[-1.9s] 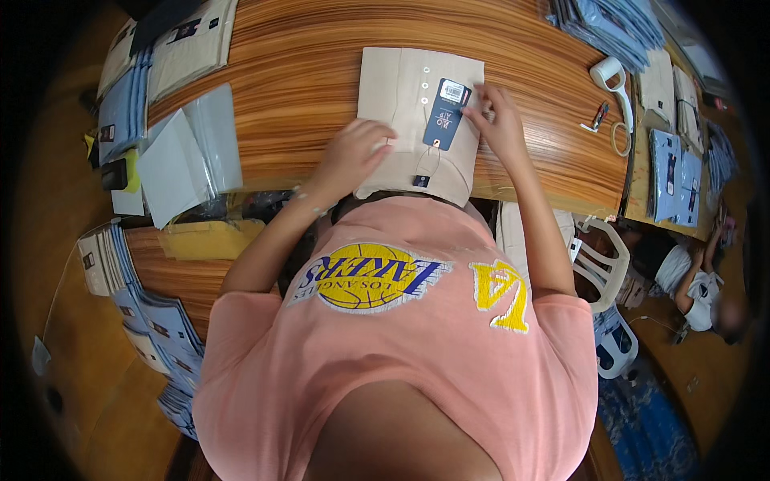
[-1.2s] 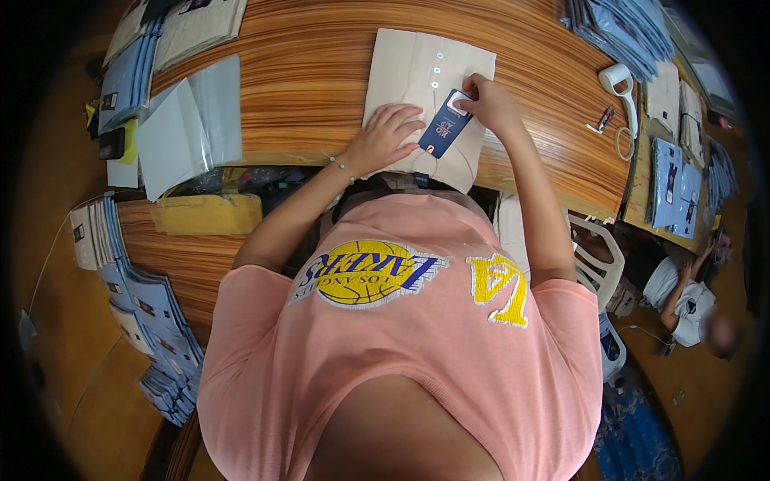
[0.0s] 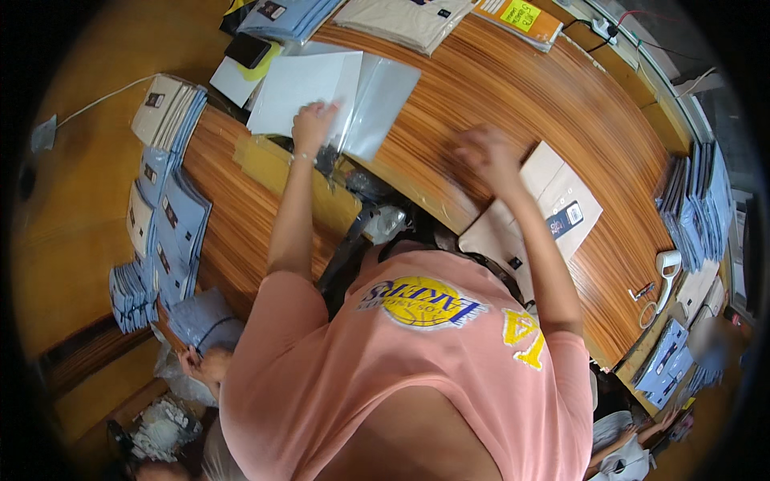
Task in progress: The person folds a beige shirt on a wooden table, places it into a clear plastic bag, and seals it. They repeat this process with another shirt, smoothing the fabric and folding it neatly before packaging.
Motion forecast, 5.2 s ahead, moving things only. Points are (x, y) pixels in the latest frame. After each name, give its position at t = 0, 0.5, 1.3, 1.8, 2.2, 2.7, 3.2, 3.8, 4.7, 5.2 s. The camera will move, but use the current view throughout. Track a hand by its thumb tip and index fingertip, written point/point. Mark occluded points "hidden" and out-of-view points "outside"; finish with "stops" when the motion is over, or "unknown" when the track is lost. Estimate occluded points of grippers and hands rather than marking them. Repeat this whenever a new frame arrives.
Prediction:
folded beige shirt with navy tag: (535, 221) (535, 221) (535, 221) (535, 221) (535, 221) (535, 221) (535, 221) (533, 217) (574, 170) (574, 168)
clear plastic bag: (375, 103) (391, 104) (579, 164) (583, 155) (584, 137) (578, 148) (537, 200) (523, 215) (567, 171) (567, 169)
left hand: (336, 111)/(326, 109) (380, 126)/(401, 108) (547, 144)/(548, 146) (549, 130)/(546, 128) (539, 139)/(535, 134) (520, 159)/(527, 147) (466, 231)/(473, 221) (451, 241)/(447, 239) (513, 204)/(521, 183) (546, 232)/(559, 199)
right hand: (461, 151)/(463, 138) (385, 101)/(408, 58) (598, 200)/(592, 194) (608, 194)/(602, 197) (592, 188)/(590, 193) (581, 217)/(579, 218) (528, 281)/(528, 279) (522, 292)/(522, 296) (555, 226)/(574, 215) (558, 232)/(563, 227)

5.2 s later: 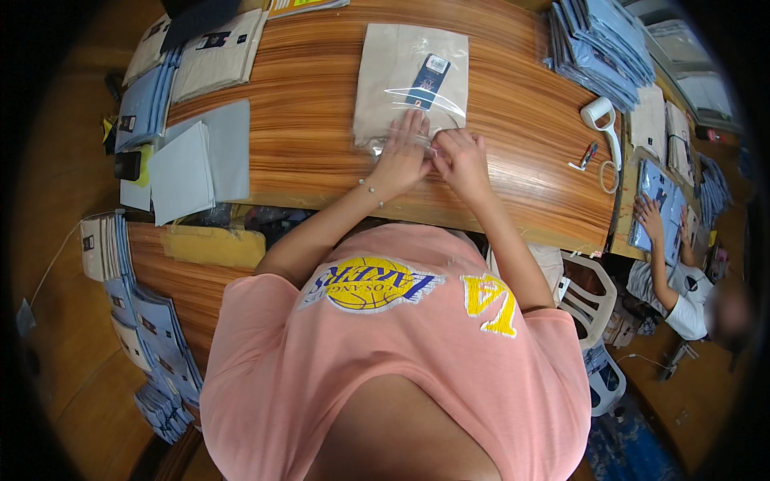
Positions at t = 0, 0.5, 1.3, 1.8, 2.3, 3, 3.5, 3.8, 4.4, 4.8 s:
left hand: (434, 159)/(426, 122) (426, 170)/(418, 133) (421, 159)/(416, 125) (403, 146)/(399, 119) (408, 184)/(407, 157) (409, 167)/(410, 136) (418, 165)/(413, 132) (433, 145)/(422, 111) (430, 151)/(425, 115) (423, 158)/(419, 127)
right hand: (437, 154)/(436, 146) (463, 153)/(472, 142) (447, 155)/(451, 149) (413, 177)/(413, 149) (429, 160)/(425, 150) (428, 164)/(426, 151) (429, 167)/(425, 159) (428, 169)/(427, 157) (444, 146)/(445, 139) (443, 145)/(444, 135)

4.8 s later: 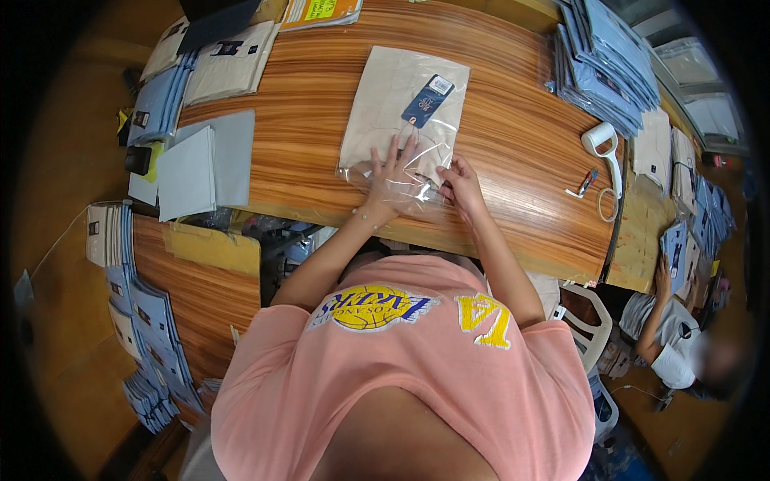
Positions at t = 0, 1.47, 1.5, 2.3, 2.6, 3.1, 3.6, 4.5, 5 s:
folded beige shirt with navy tag: (405, 111) (428, 103) (425, 103) (420, 103) (422, 101) (418, 96) (417, 94) (413, 106) (413, 106)
clear plastic bag: (405, 119) (427, 122) (425, 121) (424, 121) (424, 119) (419, 114) (418, 112) (415, 125) (410, 126)
left hand: (417, 179)/(416, 147) (405, 170)/(408, 171) (406, 159)/(408, 154) (422, 197)/(426, 166) (423, 198)/(426, 168) (418, 188)/(417, 159) (414, 187)/(412, 156) (356, 158)/(365, 156) (340, 148)/(345, 146)
right hand: (438, 167)/(440, 157) (446, 167)/(448, 148) (438, 168)/(437, 151) (431, 160)/(433, 152) (432, 160)/(432, 151) (424, 147)/(418, 130) (420, 146)/(414, 126) (344, 175)/(347, 172) (487, 279)/(496, 268)

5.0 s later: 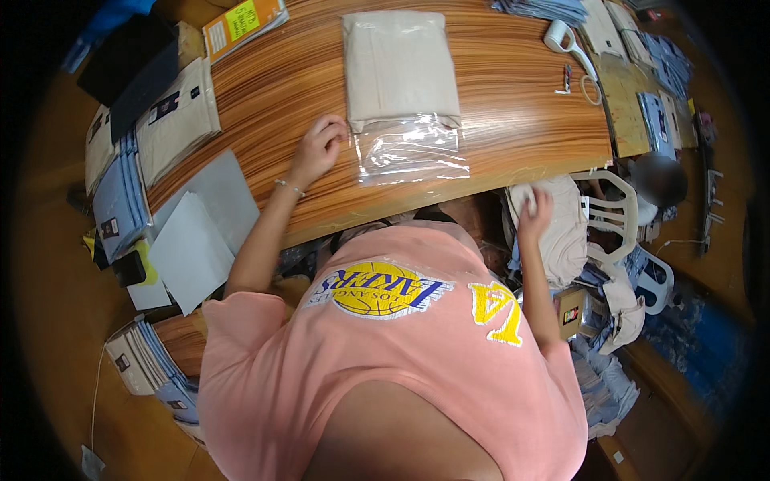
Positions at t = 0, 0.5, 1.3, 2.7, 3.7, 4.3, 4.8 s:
folded beige shirt with navy tag: (399, 67) (400, 64) (398, 65) (395, 65) (412, 39) (403, 66) (404, 63)
clear plastic bag: (402, 89) (401, 81) (397, 66) (394, 65) (413, 38) (404, 73) (405, 73)
left hand: (341, 140)/(346, 136) (350, 137)/(353, 128) (341, 102)/(346, 109) (345, 92)/(346, 72) outside (393, 40)/(380, 23) (392, 42)/(380, 24)
right hand: (528, 200)/(532, 187) (465, 133)/(459, 123) (457, 90)/(456, 98) (447, 84)/(449, 74) outside (397, 37)/(400, 21) (394, 40)/(396, 26)

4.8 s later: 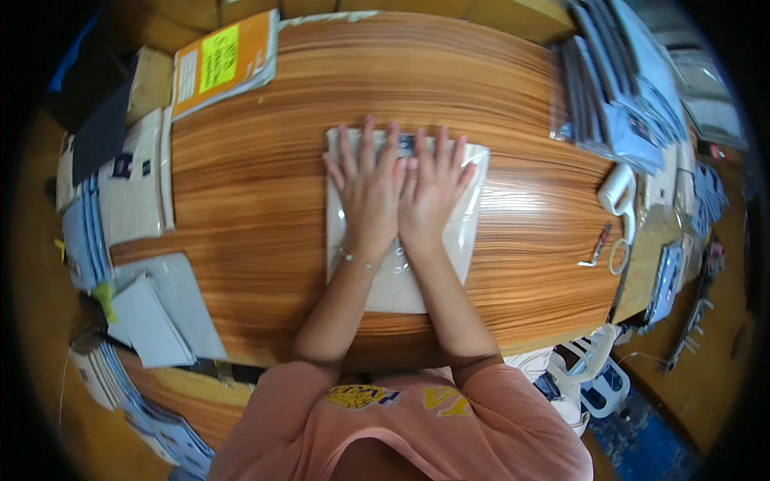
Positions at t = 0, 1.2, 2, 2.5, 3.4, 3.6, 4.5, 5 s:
folded beige shirt with navy tag: (403, 220) (398, 247) (414, 239) (415, 237) (322, 332) (126, 408) (66, 178) (69, 170)
clear plastic bag: (403, 220) (398, 247) (414, 239) (415, 237) (322, 332) (126, 408) (66, 178) (69, 170)
packaged beige shirts: (134, 178) (134, 178) (132, 191) (102, 188) (131, 191) stops
left hand: (401, 162)/(393, 127) (405, 177)/(383, 128) (151, 224)/(151, 220) (91, 203)/(96, 191) (186, 310)/(183, 288) (129, 318)/(133, 296) (71, 185)/(67, 201) (75, 174)/(68, 198)
right hand: (404, 162)/(415, 134) (418, 165)/(431, 125) (510, 208)/(496, 191) (498, 233)/(487, 224) (409, 296)/(402, 273) (162, 342)/(152, 271) (327, 232)/(321, 202) (319, 235)/(314, 207)

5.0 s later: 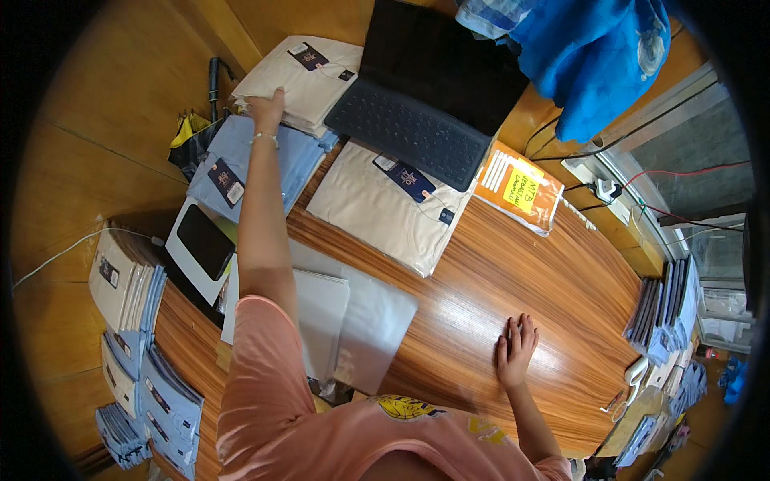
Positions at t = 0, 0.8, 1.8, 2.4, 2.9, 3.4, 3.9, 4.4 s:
folded beige shirt with navy tag: (298, 81) (333, 112) stops
clear plastic bag: (298, 81) (333, 112) stops
loose beige shirt with navy tag: hidden outside (527, 472) (524, 475) outside outside outside hidden
left hand: (283, 87)/(247, 94) (540, 292)/(544, 280) (552, 452)/(552, 448) (542, 429)/(545, 425) outside (506, 479)/(507, 475) (654, 467)/(656, 465) (724, 330)/(731, 315)
right hand: (504, 339)/(512, 321) (488, 326)/(500, 310) (507, 476)/(510, 477) outside outside outside unknown

